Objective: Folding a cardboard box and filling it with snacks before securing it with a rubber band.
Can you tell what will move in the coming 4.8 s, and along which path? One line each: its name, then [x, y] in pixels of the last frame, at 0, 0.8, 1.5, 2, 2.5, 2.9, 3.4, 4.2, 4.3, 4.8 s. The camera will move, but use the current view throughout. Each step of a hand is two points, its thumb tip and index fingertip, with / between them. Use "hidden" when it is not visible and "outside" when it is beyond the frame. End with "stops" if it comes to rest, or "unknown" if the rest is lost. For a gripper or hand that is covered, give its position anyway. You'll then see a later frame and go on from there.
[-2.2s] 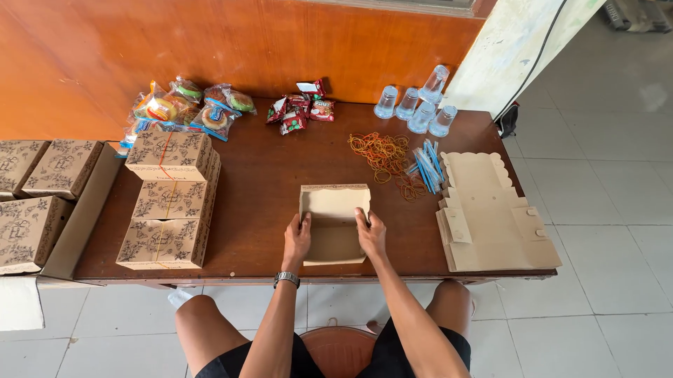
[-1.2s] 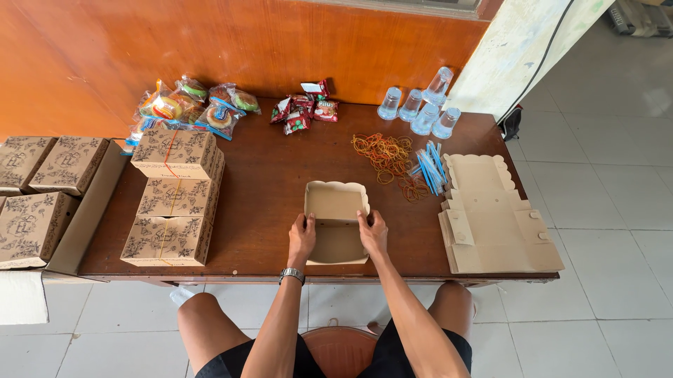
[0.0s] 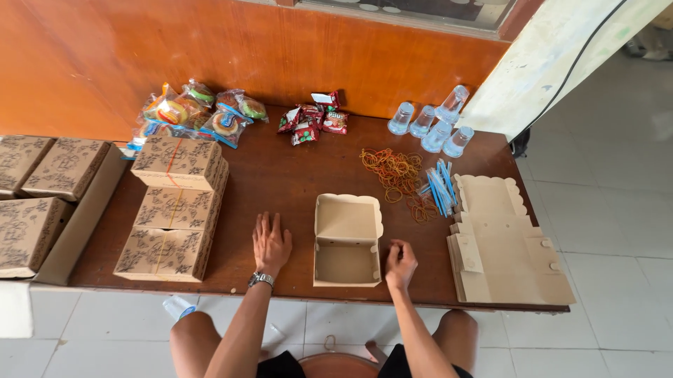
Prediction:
vanilla bun in blue and clear wrapper: [224, 125] [226, 119] [289, 217] [288, 231] [290, 235] [290, 237] [361, 250] [372, 255] [369, 257] [342, 256]
left hand: [287, 233]/[278, 215] [255, 152]/[234, 139] [288, 229]/[278, 223] [310, 228]/[296, 210] [308, 236]/[280, 216] [300, 237]/[269, 218] [370, 259]/[341, 214] [327, 246]/[320, 221] [315, 248]/[304, 228] [323, 261]/[315, 237]
right hand: [397, 245]/[392, 240] [394, 250]/[388, 249] [393, 244]/[390, 241] [391, 242]/[388, 241] [390, 244]/[387, 243] [400, 242]/[395, 242] [366, 236]/[365, 223] [373, 234]/[396, 216] [366, 238]/[389, 224] [347, 244]/[359, 239]

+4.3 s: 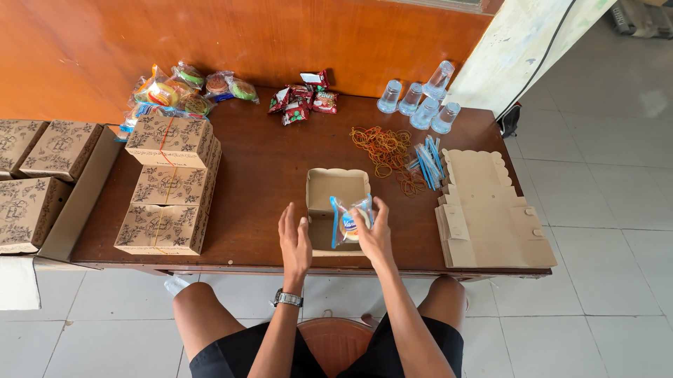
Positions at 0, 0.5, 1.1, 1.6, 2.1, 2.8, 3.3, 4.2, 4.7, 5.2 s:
vanilla bun in blue and clear wrapper: [351, 220] [331, 227] [326, 228] [325, 229] [326, 234] [326, 235] [327, 232] [326, 234] [326, 228] [326, 228]
left hand: [304, 220]/[293, 203] [314, 235]/[306, 214] [312, 233]/[306, 214] [312, 232]/[308, 213] [312, 224]/[307, 207] [316, 237]/[307, 210] [317, 237]/[305, 210] [317, 232]/[304, 213] [305, 217]/[300, 204] [309, 217]/[307, 205]
right hand: [353, 210]/[376, 197] [336, 220]/[349, 216] [326, 221]/[338, 228] [316, 224]/[339, 221] [323, 213]/[345, 221] [321, 227]/[338, 226] [317, 228]/[338, 226] [332, 229]/[340, 220] [385, 208]/[381, 201] [380, 218]/[370, 211]

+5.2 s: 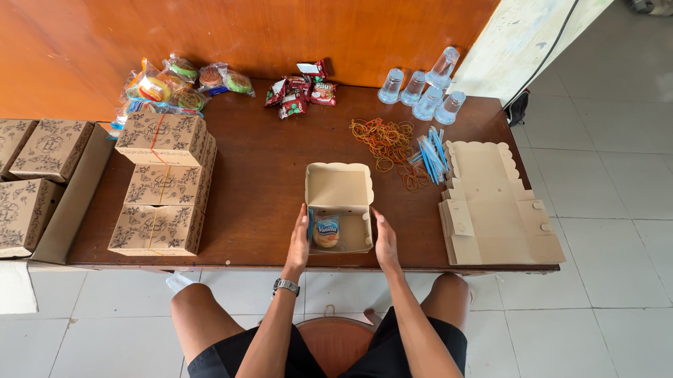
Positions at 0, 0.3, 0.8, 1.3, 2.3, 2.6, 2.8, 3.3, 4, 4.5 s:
red Pilus snack packet: [276, 92] [276, 92] [276, 92] [279, 90] [348, 233] [344, 244] [338, 251] [334, 218] [325, 225] [325, 224]
left hand: [306, 217]/[305, 204] [281, 213]/[286, 200] [291, 147]/[287, 129] [286, 103]/[279, 95] [347, 224]/[349, 229] [343, 233]/[342, 244] [337, 234]/[332, 245] [306, 219]/[299, 208] [305, 225]/[308, 208] [312, 227]/[306, 210]
right hand: [381, 216]/[371, 208] [394, 217]/[393, 213] [391, 222]/[390, 218] [392, 222]/[390, 219] [364, 212]/[365, 233] [358, 224]/[360, 246] [344, 246]/[348, 230] [340, 225]/[354, 213] [316, 244]/[320, 224] [316, 242]/[320, 220]

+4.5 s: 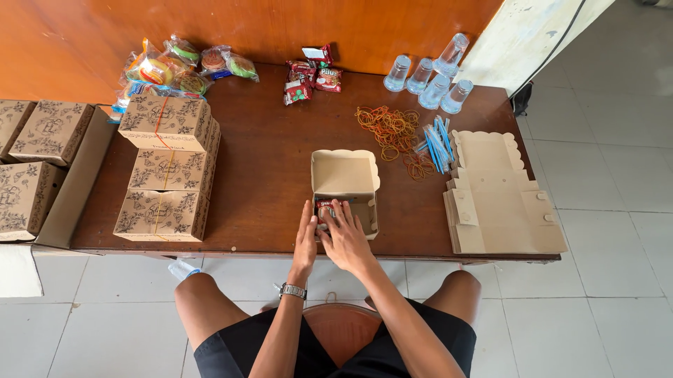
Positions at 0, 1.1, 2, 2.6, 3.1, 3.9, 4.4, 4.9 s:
clear sealed water cup: [456, 97] [456, 97] [455, 97] [453, 104] [455, 109] [390, 201] [359, 216] [359, 220]
left hand: [315, 217]/[309, 199] [294, 200]/[296, 191] [303, 205]/[297, 190] [305, 206]/[298, 191] [305, 205]/[298, 188] [341, 226]/[343, 222] [339, 230]/[342, 215] [339, 232]/[342, 219]
right hand: [320, 233]/[323, 210] [390, 166]/[386, 168] [442, 116]/[459, 90] [457, 102]/[462, 99] [463, 108]/[473, 112] [405, 209]/[407, 200] [357, 205]/[356, 195] [357, 210]/[359, 201]

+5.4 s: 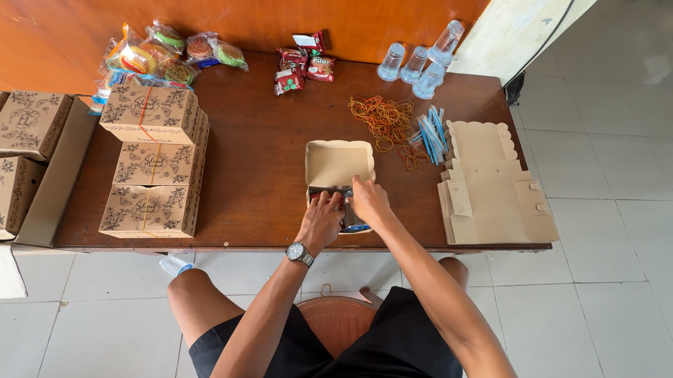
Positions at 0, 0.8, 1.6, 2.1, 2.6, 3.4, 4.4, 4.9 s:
blue wrapped straw: hidden hidden hidden hidden hidden [433, 140] [347, 199] [344, 211]
left hand: [336, 224]/[340, 216] [341, 222]/[342, 217] [327, 205]/[329, 194] [317, 201]/[302, 187] [285, 195]/[289, 185] [285, 208]/[290, 198] stops
right hand: [350, 202]/[357, 189] [361, 223]/[360, 217] [346, 212]/[344, 205] [329, 221]/[325, 203] [368, 186]/[367, 178] [430, 152]/[433, 154] [361, 205]/[358, 204] [352, 201]/[350, 202]

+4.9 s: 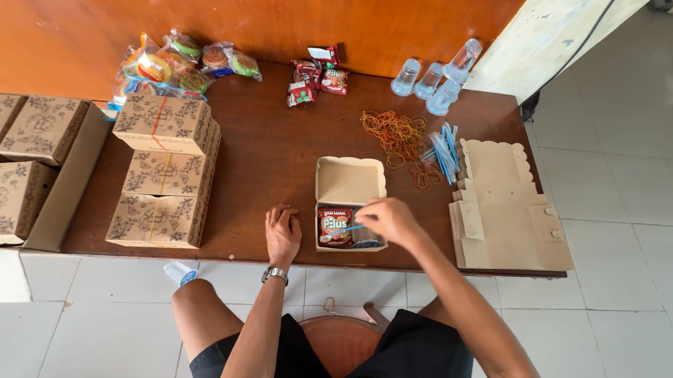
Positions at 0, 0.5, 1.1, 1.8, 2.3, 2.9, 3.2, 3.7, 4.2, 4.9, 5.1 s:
brown cardboard snack box: [350, 204] [349, 207] [351, 216] [352, 219] [352, 226] stops
left hand: [292, 220]/[296, 215] [314, 189]/[313, 184] [311, 212]/[318, 190] [315, 218]/[318, 195] [304, 223]/[318, 203] [327, 220]/[313, 206] [326, 225]/[312, 219] [327, 227]/[314, 219] [325, 233]/[312, 224] [322, 238]/[313, 224] [321, 232]/[311, 211]
right hand: [359, 220]/[356, 220] [382, 184]/[387, 179] [387, 204]/[388, 193] [388, 206]/[384, 202] [389, 222]/[379, 204] [386, 221]/[387, 211] [383, 225]/[386, 225] [378, 225]/[383, 227] [378, 230]/[383, 227] [378, 232]/[380, 223] [386, 224]/[388, 212]

